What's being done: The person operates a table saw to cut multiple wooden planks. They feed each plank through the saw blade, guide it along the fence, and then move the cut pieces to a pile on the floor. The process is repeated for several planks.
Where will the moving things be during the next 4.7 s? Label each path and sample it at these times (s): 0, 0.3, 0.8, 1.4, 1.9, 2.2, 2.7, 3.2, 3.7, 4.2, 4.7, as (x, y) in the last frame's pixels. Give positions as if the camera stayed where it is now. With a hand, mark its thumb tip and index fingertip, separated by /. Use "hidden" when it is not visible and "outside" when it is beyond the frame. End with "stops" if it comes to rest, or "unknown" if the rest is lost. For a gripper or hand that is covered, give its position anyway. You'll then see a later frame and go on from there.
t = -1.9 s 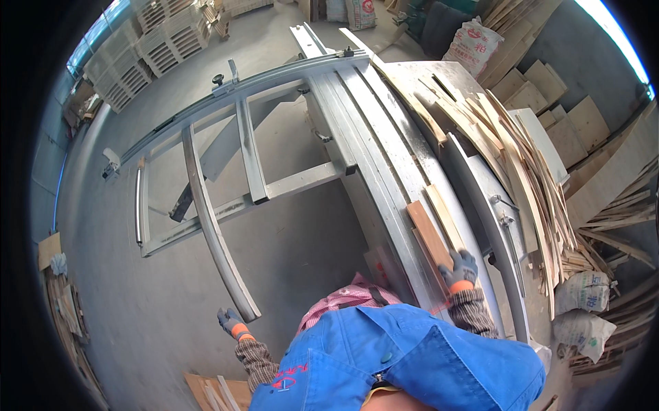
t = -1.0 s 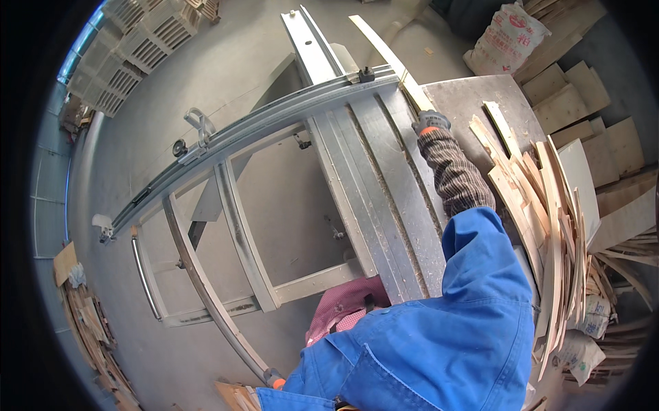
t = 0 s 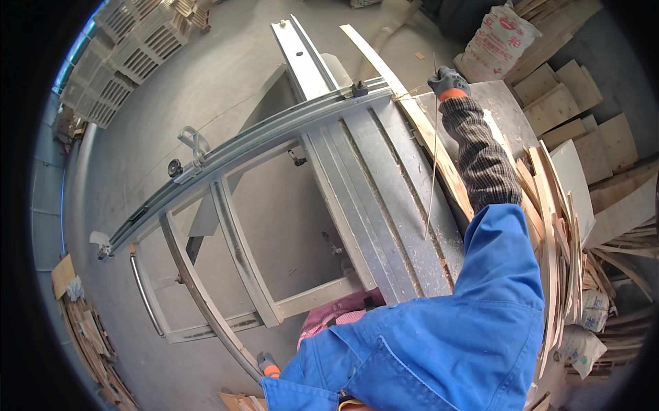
long pale wooden plank: (416, 113) (416, 113) (416, 113) (416, 113) (416, 113) (416, 113) (416, 113) (416, 113) (416, 113) (416, 113) (390, 83)
bunch of thin wood slivers: (433, 128) (435, 115) (473, 42) outside (466, 396) (495, 398) (559, 395) (539, 399) hidden hidden hidden
left hand: (265, 353)/(262, 351) (259, 347)/(257, 344) (230, 303)/(225, 297) (453, 383)/(477, 350) outside/(472, 399) outside/(499, 404) (447, 376)/(449, 364) (359, 341)/(355, 339) (273, 320)/(268, 315) (250, 337)/(244, 333) (253, 353)/(249, 350)
right hand: (430, 78)/(438, 78) (433, 61)/(440, 62) outside unknown

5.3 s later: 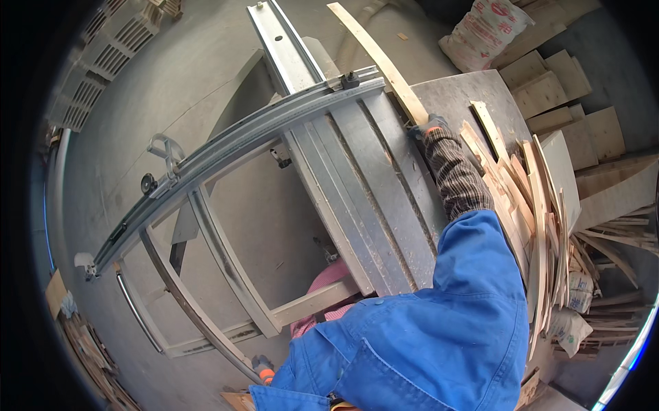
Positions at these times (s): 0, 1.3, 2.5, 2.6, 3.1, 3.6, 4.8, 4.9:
long pale wooden plank: (385, 64) (156, 259) (268, 392) (272, 395) outside (280, 410) stops
left hand: (259, 351)/(260, 348) (297, 391)/(292, 391) (397, 402)/(399, 400) (402, 401)/(403, 398) (367, 403)/(366, 401) (368, 408)/(368, 406) outside outside
right hand: (414, 131)/(430, 121) (259, 312)/(251, 302) outside/(272, 408) outside outside outside/(256, 405) (278, 391)/(277, 383) (274, 386)/(273, 378)

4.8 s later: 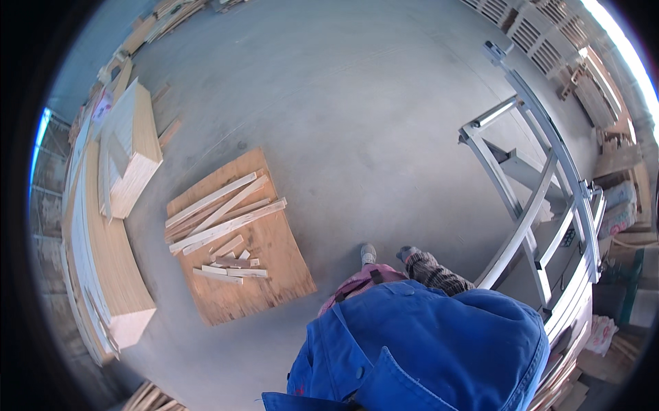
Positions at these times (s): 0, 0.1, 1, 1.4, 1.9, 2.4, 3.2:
left hand: (305, 337)/(310, 339) (301, 331)/(305, 333) (274, 233)/(272, 236) (265, 179)/(263, 178) (269, 224)/(265, 225) (306, 233)/(302, 230) (367, 179)/(367, 177)
right hand: (396, 255)/(401, 252) (400, 249)/(405, 246) (414, 278)/(413, 281) (390, 273)/(390, 276) (393, 306)/(393, 308) (401, 352)/(401, 353) (316, 329)/(313, 327)

